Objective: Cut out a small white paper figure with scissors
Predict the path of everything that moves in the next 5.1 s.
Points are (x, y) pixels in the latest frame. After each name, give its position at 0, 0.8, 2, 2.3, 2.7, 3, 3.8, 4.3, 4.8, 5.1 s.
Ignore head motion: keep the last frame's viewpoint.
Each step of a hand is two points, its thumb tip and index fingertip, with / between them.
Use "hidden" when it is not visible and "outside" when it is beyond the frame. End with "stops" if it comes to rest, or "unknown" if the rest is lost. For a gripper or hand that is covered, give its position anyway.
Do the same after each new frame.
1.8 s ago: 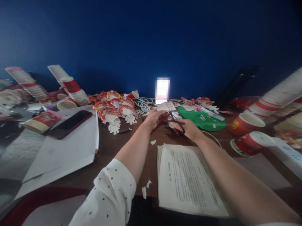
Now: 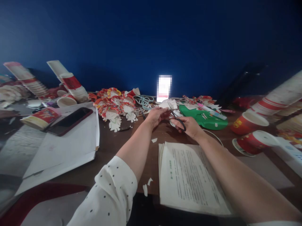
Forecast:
small white paper figure: (168, 105) (168, 105) (170, 106) (170, 105) (170, 105) (170, 105) (169, 108) (170, 109) stops
left hand: (168, 108)/(166, 108) (169, 108)/(167, 108) (172, 109)/(169, 109) stops
right hand: (170, 120)/(176, 127) (170, 121)/(174, 127) (170, 120)/(175, 127) (170, 120)/(173, 126) (170, 119)/(173, 126) (170, 119)/(170, 123) (171, 119)/(169, 121) (171, 118)/(174, 124) (171, 118)/(176, 126) (171, 121)/(175, 126)

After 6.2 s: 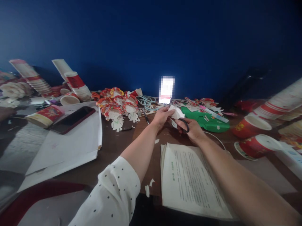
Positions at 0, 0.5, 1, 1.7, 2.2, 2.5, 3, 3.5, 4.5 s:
black-handled scissors: (182, 122) (182, 123) (181, 123) (180, 124) (192, 113) (189, 114) (181, 120) stops
left hand: (177, 109)/(172, 113) (176, 109)/(172, 112) (176, 110)/(174, 112) (176, 111)/(174, 112) (178, 114)/(175, 111) (180, 115)/(178, 112) (177, 110)/(174, 111) stops
right hand: (174, 119)/(179, 127) (174, 119)/(179, 127) (173, 118)/(179, 128) (171, 119)/(178, 128) (183, 113)/(183, 110) (180, 116)/(181, 111) (174, 121)/(175, 123) (174, 119)/(177, 125) (173, 118)/(177, 127)

